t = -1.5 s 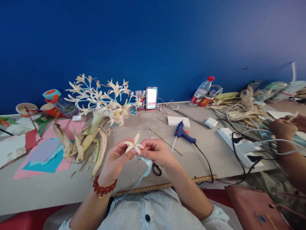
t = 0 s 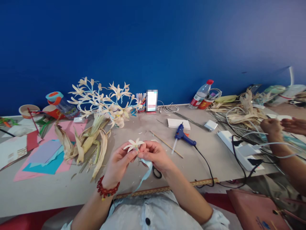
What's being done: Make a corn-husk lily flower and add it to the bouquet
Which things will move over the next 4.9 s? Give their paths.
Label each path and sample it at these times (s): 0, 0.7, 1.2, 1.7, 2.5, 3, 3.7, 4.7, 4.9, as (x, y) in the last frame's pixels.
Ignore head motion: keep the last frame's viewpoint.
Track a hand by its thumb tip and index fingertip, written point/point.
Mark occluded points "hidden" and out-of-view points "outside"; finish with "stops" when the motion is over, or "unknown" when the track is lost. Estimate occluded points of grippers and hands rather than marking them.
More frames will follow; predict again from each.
light blue tape strip: (148, 172) (140, 173) (143, 174) (144, 175) (143, 175) stops

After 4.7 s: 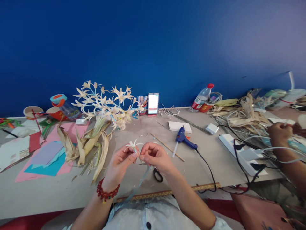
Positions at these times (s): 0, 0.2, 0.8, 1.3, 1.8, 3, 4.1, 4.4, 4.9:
left hand: (137, 153)/(138, 156) (137, 153)/(138, 156) (137, 153)/(136, 156) (138, 154)/(138, 155) (139, 153)/(138, 157) (139, 156)/(139, 158) stops
right hand: (140, 157)/(143, 156) (139, 159)/(141, 158) (141, 157)/(143, 158) (141, 158)/(144, 159) (140, 160)/(143, 160) (140, 163)/(144, 159) (140, 164)/(144, 164) (138, 163)/(143, 162) (140, 164)/(144, 161)

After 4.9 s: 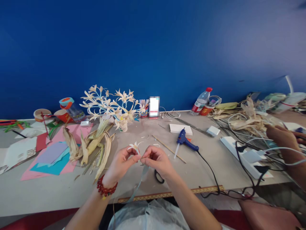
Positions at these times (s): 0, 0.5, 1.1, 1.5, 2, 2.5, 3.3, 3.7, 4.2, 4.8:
corn-husk lily flower: (135, 148) (134, 150) (136, 151) (138, 149) (137, 148) (136, 151) (134, 148) (134, 149) (133, 152) (131, 153)
light blue tape strip: (142, 176) (143, 177) (145, 179) (145, 178) (145, 177) (146, 179) (144, 178) (144, 178) (138, 182) (137, 184)

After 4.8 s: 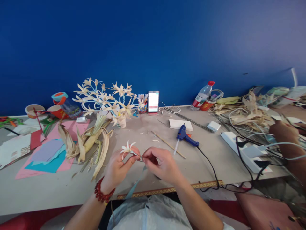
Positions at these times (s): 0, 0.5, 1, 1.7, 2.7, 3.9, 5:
corn-husk lily flower: (129, 150) (122, 154) (124, 153) (128, 153) (127, 152) (132, 145) (133, 145)
light blue tape strip: (136, 183) (143, 177) (138, 169) (141, 169) (140, 169) (137, 169) (136, 169)
blue hot glue gun: (183, 134) (183, 134) (183, 134) (184, 134) (173, 168) (164, 170) (161, 174)
left hand: (137, 155)/(138, 157) (133, 153)/(134, 154) (135, 153)/(136, 153) (139, 154)/(139, 154) (139, 152)/(139, 153) (142, 150)/(140, 150) (141, 149)/(140, 151)
right hand: (145, 159)/(143, 162) (145, 170)/(144, 171) (166, 172)/(162, 163) (186, 139)/(184, 132) (172, 175)/(166, 174) (167, 177)/(162, 168) (164, 174)/(160, 166)

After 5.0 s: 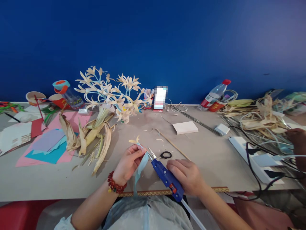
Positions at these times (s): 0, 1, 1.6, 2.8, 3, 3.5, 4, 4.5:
corn-husk lily flower: (138, 143) (136, 144) (137, 144) (135, 143) (133, 143) (135, 144) (132, 144) (136, 150)
light blue tape strip: (140, 169) (139, 170) (139, 170) (140, 169) (139, 169) (141, 168) (141, 169) (144, 178)
blue hot glue gun: (167, 179) (170, 174) (170, 174) (172, 177) (173, 178) (190, 139) (188, 137) (192, 140)
left hand: (146, 149)/(144, 150) (147, 150)/(144, 150) (147, 150)/(144, 151) (145, 149)/(142, 150) (144, 148)/(141, 149) (145, 149)/(142, 150) (143, 148)/(142, 149) (149, 156)/(147, 156)
right hand: (170, 178)/(165, 169) (170, 179)/(170, 171) (171, 178)/(172, 174) (171, 183)/(172, 175) (174, 184)/(174, 176) (190, 145)/(191, 142) (191, 146)/(190, 138) (154, 170)/(148, 174)

